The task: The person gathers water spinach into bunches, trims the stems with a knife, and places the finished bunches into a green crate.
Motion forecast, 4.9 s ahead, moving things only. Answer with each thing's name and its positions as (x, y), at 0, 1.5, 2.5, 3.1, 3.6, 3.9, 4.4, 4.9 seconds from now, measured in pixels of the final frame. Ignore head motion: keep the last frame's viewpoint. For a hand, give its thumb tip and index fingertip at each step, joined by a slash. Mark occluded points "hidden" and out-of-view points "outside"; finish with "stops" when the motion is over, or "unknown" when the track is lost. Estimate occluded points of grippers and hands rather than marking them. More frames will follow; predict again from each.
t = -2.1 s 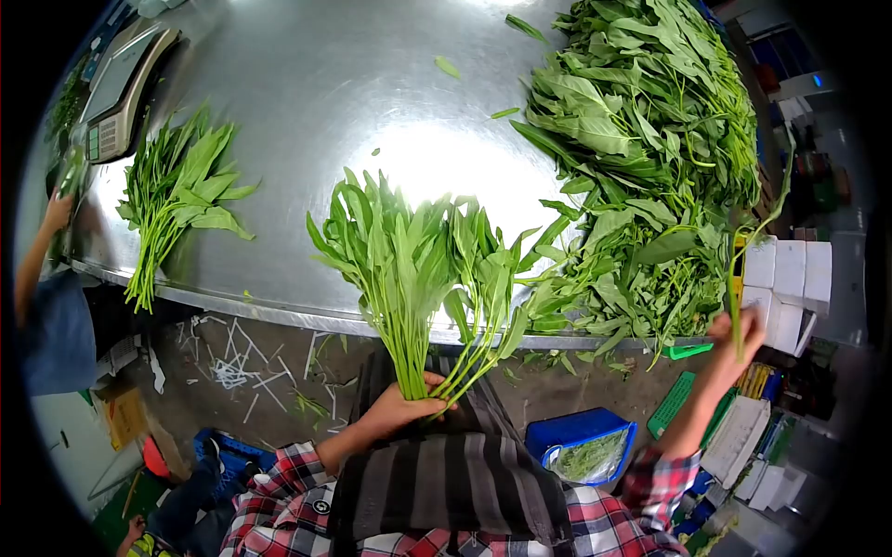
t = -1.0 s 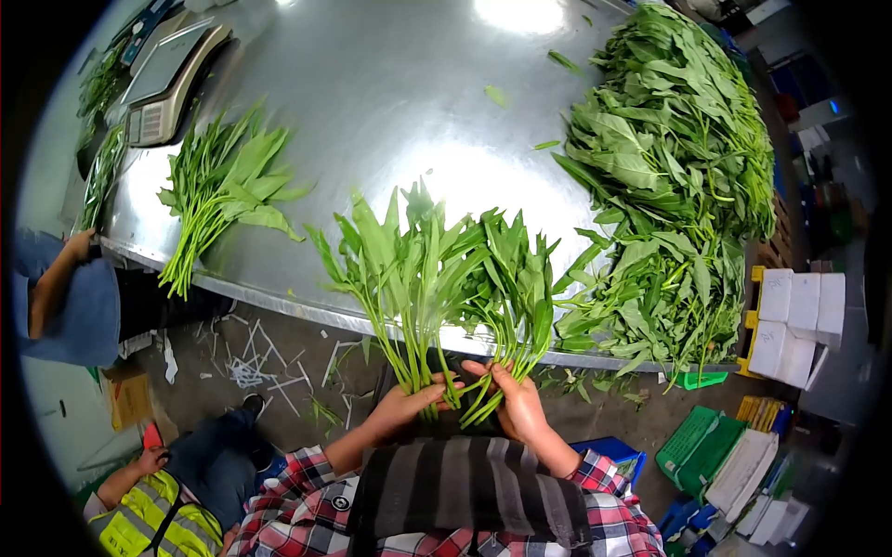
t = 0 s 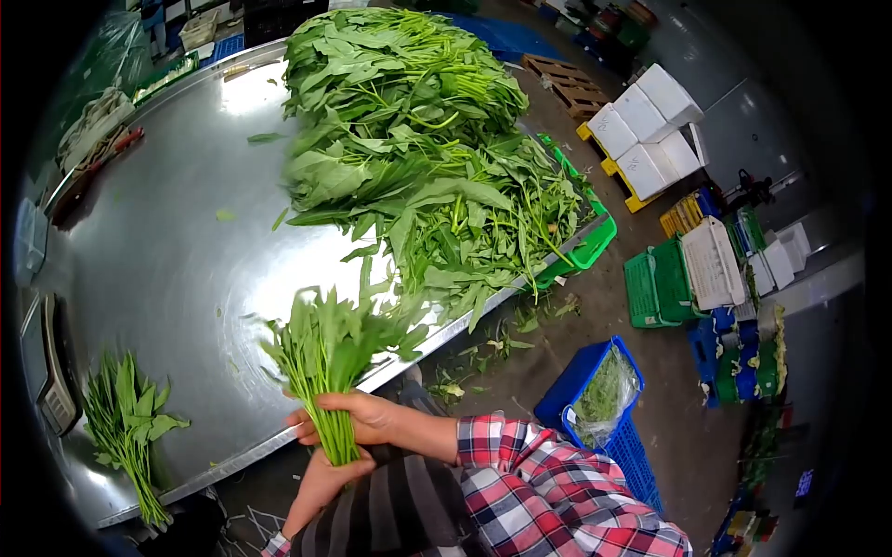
slender-leaved water spinach bunch: (332, 369) (270, 385) (268, 377) (261, 388) (270, 390) stops
left hand: (368, 468)/(366, 453) (319, 445)/(334, 426) (312, 446)/(325, 444) (320, 449)/(331, 439) (327, 451)/(337, 439) (319, 448)/(325, 434) (315, 448)/(328, 451) (312, 445)/(326, 444)
right hand: (317, 398)/(289, 396) (330, 430)/(320, 419) (330, 286)/(343, 275) (482, 164)/(494, 154) (310, 413)/(289, 398) (365, 371)/(356, 353) (334, 398)/(321, 386) (321, 375)/(317, 366)

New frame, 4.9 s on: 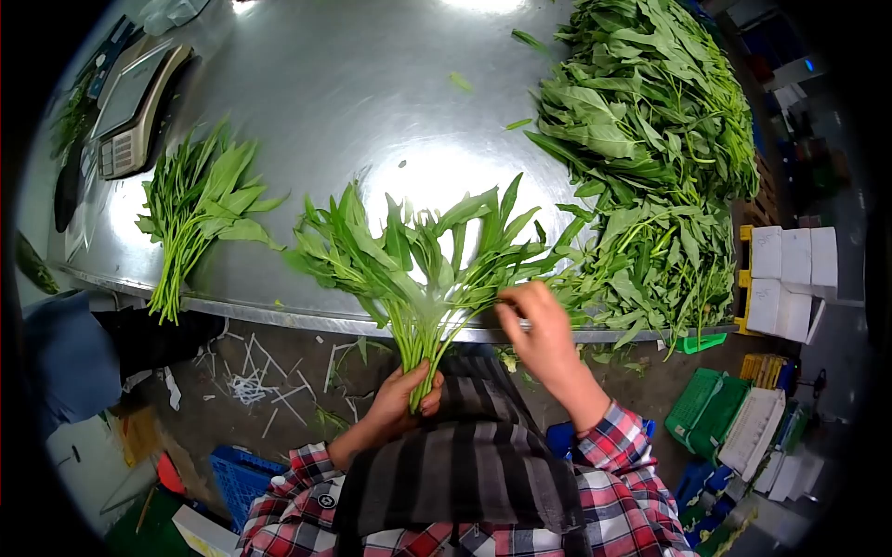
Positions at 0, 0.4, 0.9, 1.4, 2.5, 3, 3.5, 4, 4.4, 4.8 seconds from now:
slender-leaved water spinach bunch: (418, 285) (422, 291) (424, 296) (417, 303) (390, 308) (382, 302) (379, 300) (418, 303) (463, 279) (285, 223)
left hand: (422, 359)/(436, 367) (426, 360)/(435, 379) (431, 360)/(437, 385) (427, 364)/(446, 360) (437, 372)/(437, 387) (443, 374)/(438, 377) (445, 373)/(442, 375) (405, 371)/(434, 370) (429, 352)/(439, 349) (264, 290)/(255, 268)
right hand: (505, 309)/(508, 297) (490, 303)/(494, 293) (469, 275)/(475, 267) (518, 292)/(525, 275) (498, 310)/(502, 273) (520, 276)/(509, 245) (403, 337)/(394, 318) (429, 393)/(417, 382) (449, 447)/(438, 441) (491, 406)/(485, 373)

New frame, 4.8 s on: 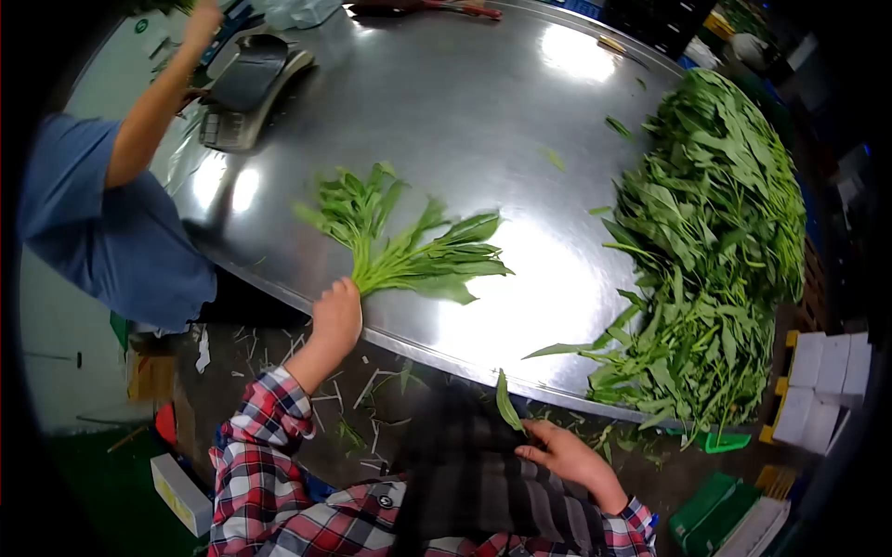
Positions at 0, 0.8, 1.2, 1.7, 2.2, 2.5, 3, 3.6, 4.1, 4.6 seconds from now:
slender-leaved water spinach bunch: (390, 251) (386, 232) (401, 207) (587, 178) (587, 178) hidden hidden hidden hidden hidden
broad-leaved water spinach bunch: hidden hidden hidden (764, 148) (791, 164) (772, 181) (828, 137) (812, 291) (634, 377) (632, 336)
left hand: (346, 299)/(343, 278) (351, 278)/(346, 274) (355, 273)/(334, 245) (658, 361)/(653, 338) (792, 271)/(806, 253) (767, 251)/(780, 228) (741, 273)/(754, 265) (816, 331)/(813, 274) (672, 387)/(658, 366) (650, 353)/(649, 339)
right hand: (519, 450)/(522, 421) (628, 389)/(636, 370) (776, 323)/(778, 312) (778, 187)/(780, 146) (805, 187)/(802, 167) (787, 215)/(788, 184) (843, 177)/(836, 162) (821, 288)/(826, 283) (761, 362)/(766, 351) (768, 385)/(771, 382)

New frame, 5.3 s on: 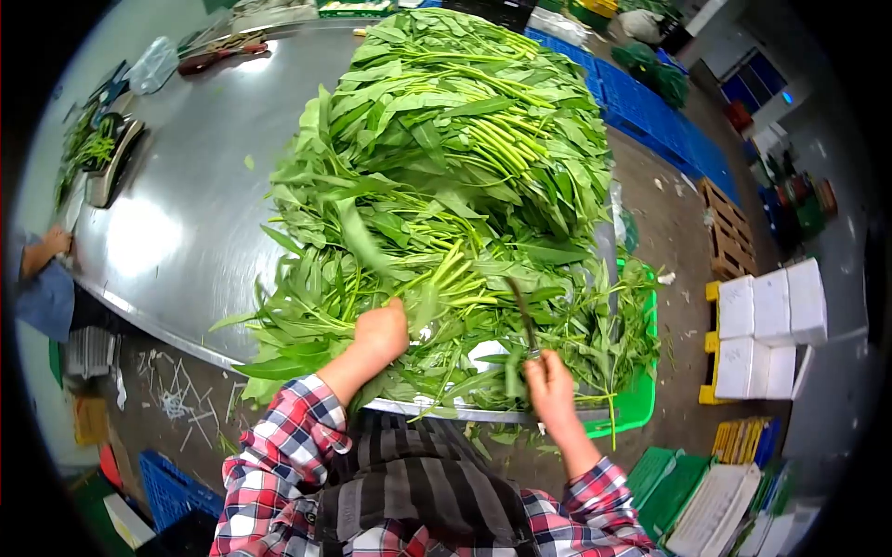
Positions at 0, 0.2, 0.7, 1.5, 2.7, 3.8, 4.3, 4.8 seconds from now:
broad-leaved water spinach bunch: (369, 317) (367, 320) (365, 330) (277, 329) (157, 325) (123, 325) (152, 364) (138, 386)
small wooden-handled knife: (527, 327) (466, 321) (458, 332) hidden hidden hidden hidden hidden
left hand: (397, 328)/(392, 314) (397, 330)/(392, 318) (394, 327)/(386, 317) (247, 372)/(224, 309) (132, 366)/(123, 331) (88, 333)/(89, 317) (148, 407)/(156, 397) (129, 427)/(152, 419)
right hand: (529, 364)/(536, 355) (474, 359)/(483, 342) (459, 352)/(472, 347) (278, 342)/(264, 313) (275, 213)/(281, 214) (121, 265)/(126, 249) (191, 266)/(197, 255) (182, 216)/(186, 194)

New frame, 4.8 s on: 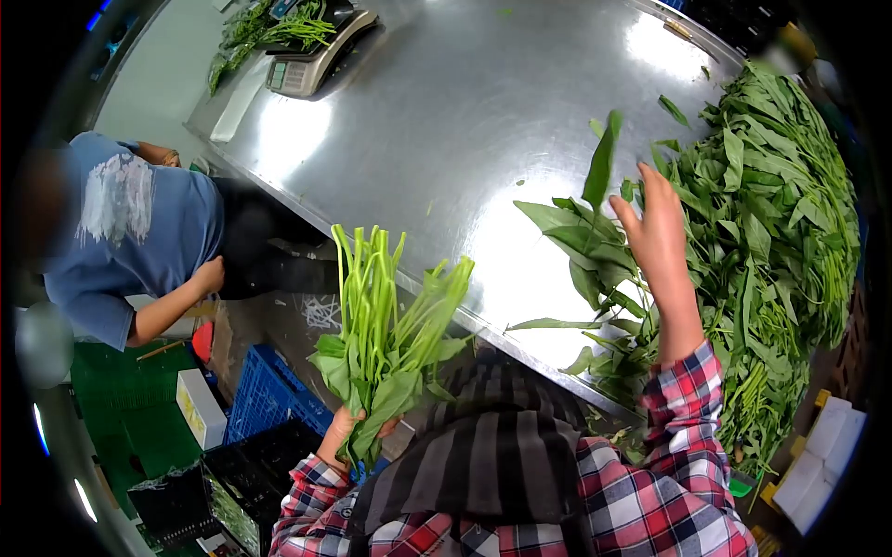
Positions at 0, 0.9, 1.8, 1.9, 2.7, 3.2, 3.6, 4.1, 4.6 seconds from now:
broad-leaved water spinach bunch: (383, 348) (375, 359) (414, 348) (418, 345) (442, 361) (439, 342) (453, 368) (464, 378) (471, 380)
left hand: (359, 409)/(392, 395) (369, 409)/(373, 392) (393, 415)/(398, 373) (399, 411)/(399, 365) (404, 428)/(416, 366) (407, 408)/(402, 355) (409, 427)/(414, 375) (417, 441)/(421, 394) (418, 441)/(425, 390)
right hand: (628, 188)/(644, 165) (489, 249)/(484, 229) (446, 294)/(429, 284) (506, 208)/(494, 193) (501, 111)/(485, 115) (561, 192)/(524, 204) (545, 258)/(536, 246) (602, 210)/(588, 208) (531, 297)/(527, 289)

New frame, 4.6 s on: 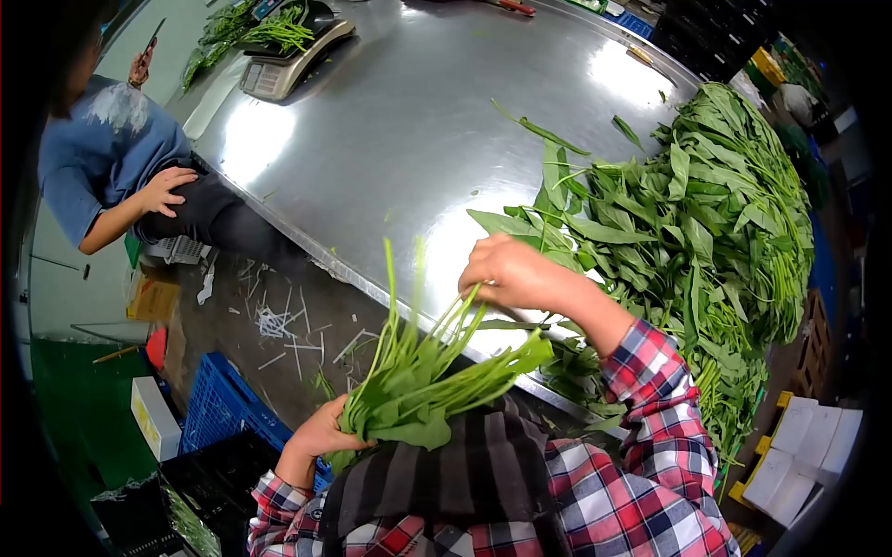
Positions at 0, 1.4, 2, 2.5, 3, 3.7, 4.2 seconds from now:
broad-leaved water spinach bunch: (421, 383) (528, 265) (482, 288) (480, 286) (463, 275) (448, 281) (440, 281)
left hand: (373, 443)/(376, 394) (379, 352)/(387, 357) (422, 340)/(439, 345) (396, 318)/(409, 312) (389, 325)/(403, 326) (408, 356)/(421, 360) (405, 364)/(414, 370)
right hand: (475, 301)/(471, 293) (477, 339)/(464, 336) (454, 372)/(447, 365) (469, 358)/(465, 357) (463, 362)/(459, 358) (434, 349)/(434, 371) (450, 378)/(423, 367)

